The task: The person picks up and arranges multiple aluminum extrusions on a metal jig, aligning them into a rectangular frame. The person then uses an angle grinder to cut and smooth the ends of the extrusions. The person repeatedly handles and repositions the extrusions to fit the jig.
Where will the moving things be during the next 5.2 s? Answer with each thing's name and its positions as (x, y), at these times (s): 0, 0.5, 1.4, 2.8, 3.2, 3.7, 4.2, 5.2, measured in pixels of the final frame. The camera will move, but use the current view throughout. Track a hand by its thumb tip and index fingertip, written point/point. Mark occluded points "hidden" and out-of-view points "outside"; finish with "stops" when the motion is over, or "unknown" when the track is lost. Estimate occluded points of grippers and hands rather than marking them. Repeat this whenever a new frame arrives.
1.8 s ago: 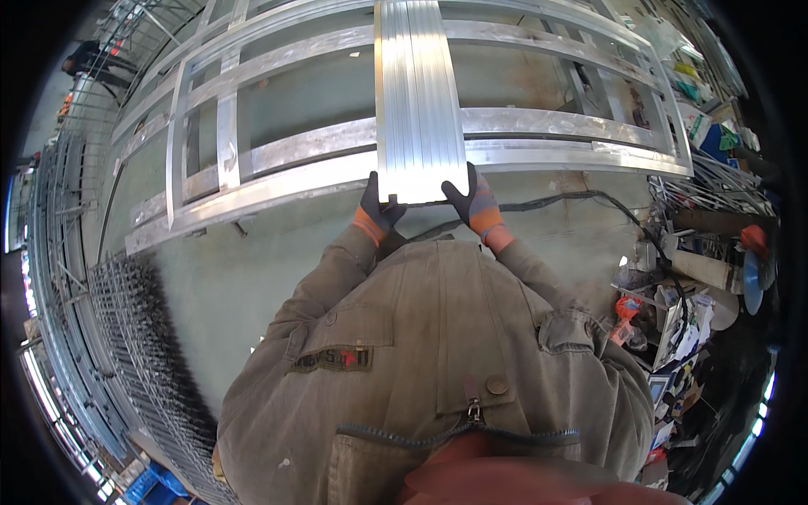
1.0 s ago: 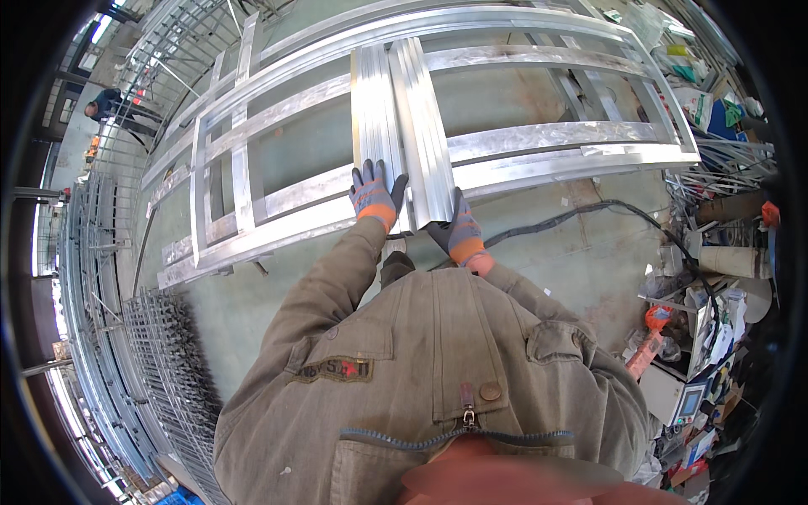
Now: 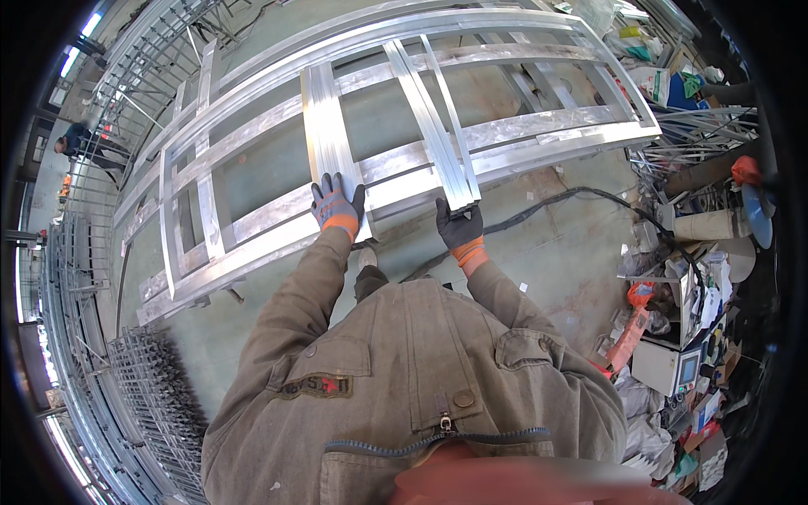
bundle of aluminum extrusions: (328, 139) (334, 146) (370, 141) (397, 125) stops
left hand: (362, 190)/(337, 175) (349, 188)/(329, 174) (334, 209)/(312, 183) (361, 201)/(334, 188) (382, 218)/(362, 205) (405, 219)/(388, 191) (411, 215)/(392, 189) (398, 287)/(391, 272)
right hand: (472, 202)/(453, 194) (366, 261)/(371, 210) (407, 223)/(397, 215) (356, 235)/(357, 234) (400, 218)/(384, 221) (416, 217)/(400, 221) (422, 232)/(406, 234) (452, 251)/(443, 251)

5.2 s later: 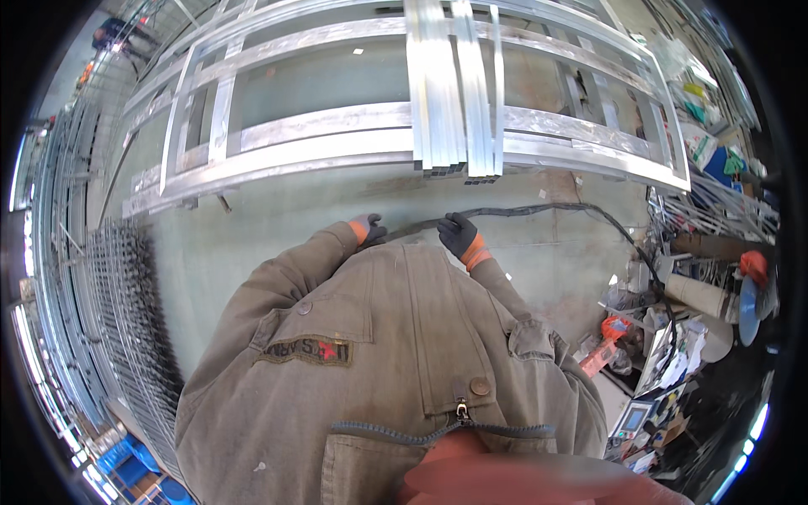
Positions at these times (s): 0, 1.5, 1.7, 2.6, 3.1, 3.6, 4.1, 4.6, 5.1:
large bundle of aluminum extrusions: hidden (280, 346) (280, 346) (282, 341) (279, 338) (242, 336) (202, 242) (261, 123) (308, 85)
left hand: (389, 235)/(387, 219) (358, 374)/(363, 388) (348, 373)/(352, 389) (313, 359)/(320, 356) (314, 342)/(317, 354) (292, 347)/(291, 363) (250, 314)/(226, 316) (241, 183)/(260, 172) (268, 130)/(294, 129)
right hand: (454, 218)/(445, 215) (315, 291)/(325, 293) (311, 308)/(315, 312) (316, 347)/(318, 349) (308, 335)/(313, 341) (295, 334)/(297, 343) (252, 285)/(245, 295) (294, 148)/(292, 160) (330, 115)/(353, 119)

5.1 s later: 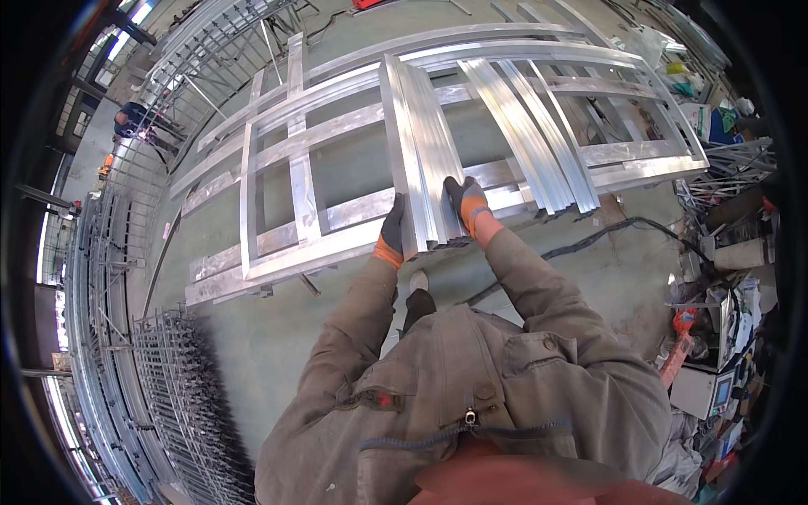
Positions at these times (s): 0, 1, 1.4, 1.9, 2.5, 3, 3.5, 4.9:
large bundle of aluminum extrusions: (424, 151) (416, 158) (415, 156) (414, 155) (399, 155) (400, 156) hidden (413, 148)
small bundle of aluminum extrusions: hidden hidden hidden hidden (444, 147) (468, 144) (480, 141) (480, 141)
left hand: (399, 196)/(422, 195) (427, 203)/(384, 193) (428, 202)/(386, 191) (434, 199)/(402, 181) stops
right hand: (446, 180)/(460, 183) (441, 244)/(472, 213) (442, 238)/(466, 210) (445, 233)/(463, 212) (478, 219)/(474, 216) (503, 215)/(481, 212) (438, 239)/(445, 231) (432, 236)/(426, 222)

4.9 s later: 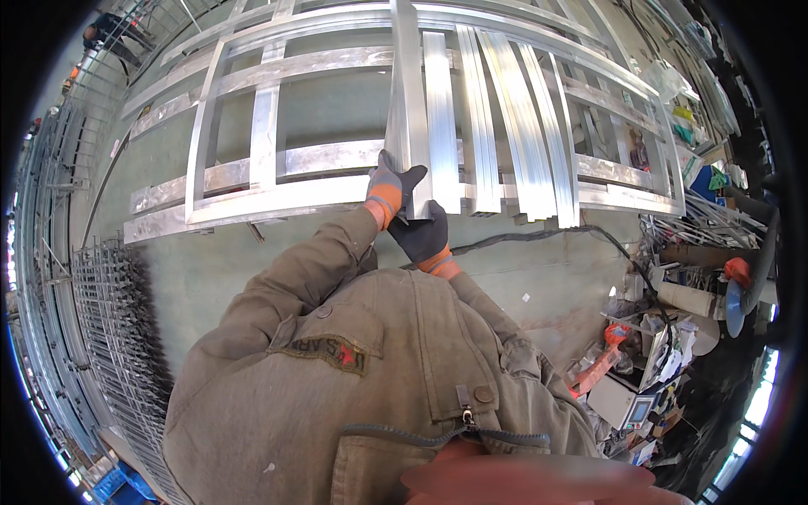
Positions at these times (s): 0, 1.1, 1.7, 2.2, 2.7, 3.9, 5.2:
large bundle of aluminum extrusions: (408, 114) (385, 127) (388, 129) (387, 108) stops
left hand: (423, 171)/(387, 153) (412, 205)/(371, 174) (404, 199)/(371, 175) (402, 175)/(376, 151) (406, 175)/(389, 148) (415, 176)/(400, 161) (428, 182)/(400, 170)
right hand: (404, 216)/(401, 198) (439, 234)/(417, 246) (436, 229)/(436, 225) (413, 193)/(421, 187) (416, 187)/(424, 185) (575, 165)/(588, 158) (544, 160)/(552, 153)

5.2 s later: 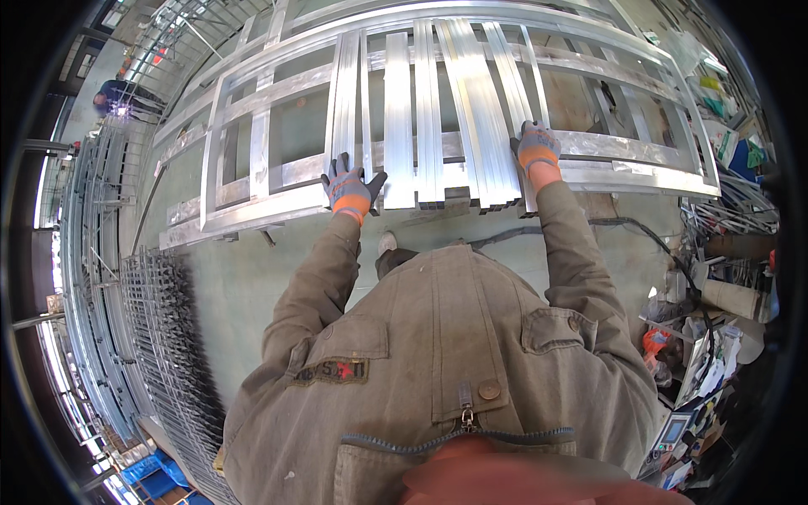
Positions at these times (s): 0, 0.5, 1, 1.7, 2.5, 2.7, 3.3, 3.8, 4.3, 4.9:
single aluminum extrusion: (366, 107) (366, 107) (369, 107) (376, 109) (376, 107) (373, 110) (382, 94) (403, 87) (422, 103) (436, 99)
single aluminum extrusion: hidden hidden hidden hidden hidden hidden (511, 111) (514, 120) (515, 124) (528, 123)
left hand: (383, 179)/(361, 172) (380, 176)/(362, 170) (384, 169)/(368, 167) (382, 174)/(369, 167) (390, 179)/(377, 175) (384, 174)/(369, 169) (389, 165)/(374, 157) (412, 172)/(398, 164) (420, 181)/(405, 169) (438, 179)/(426, 166)
right hand: (517, 140)/(528, 131) (524, 131)/(527, 126) (525, 132)/(530, 123) (521, 133)/(527, 128) (523, 138)/(524, 132) (522, 144)/(522, 139) (527, 211)/(536, 205) (524, 220)/(539, 212) (521, 223)/(537, 219) (532, 231)/(546, 226)

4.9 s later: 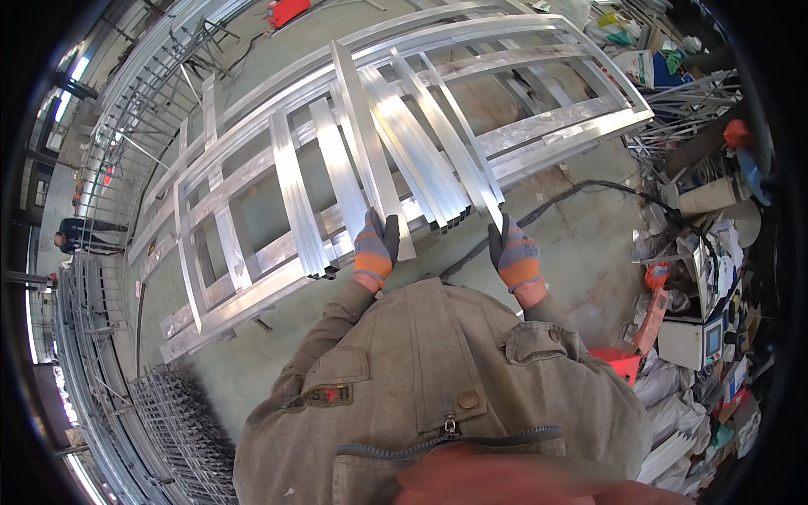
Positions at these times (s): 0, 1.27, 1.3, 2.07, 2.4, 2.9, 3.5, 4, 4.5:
large bundle of aluminum extrusions: (295, 192) (295, 192) (295, 192) (295, 192) (295, 192) (295, 192) (309, 193) (292, 189) (286, 172)
single aluminum extrusion: (369, 149) (491, 125) (490, 120) (504, 116) stops
single aluminum extrusion: (452, 139) (502, 114) (503, 111) (512, 106) (481, 119) stops
flat aluminum extrusion: (338, 170) (338, 170) (338, 170) (338, 170) (338, 170) (320, 170) (332, 179) hidden hidden
left hand: (394, 217)/(380, 211) (502, 202)/(506, 181) (508, 206)/(512, 187) (328, 240)/(321, 235) (360, 217)/(335, 214) (341, 210)/(328, 205) (313, 212)/(300, 217) (312, 213)/(306, 212) (289, 184)/(295, 184)
right hand: (491, 229)/(502, 219) (510, 205)/(516, 188) (517, 198)/(520, 182) (555, 176)/(553, 168) (576, 171)/(576, 166) (393, 196)/(394, 183) (332, 205)/(353, 192) (306, 201)/(313, 193) (295, 178)/(303, 172)

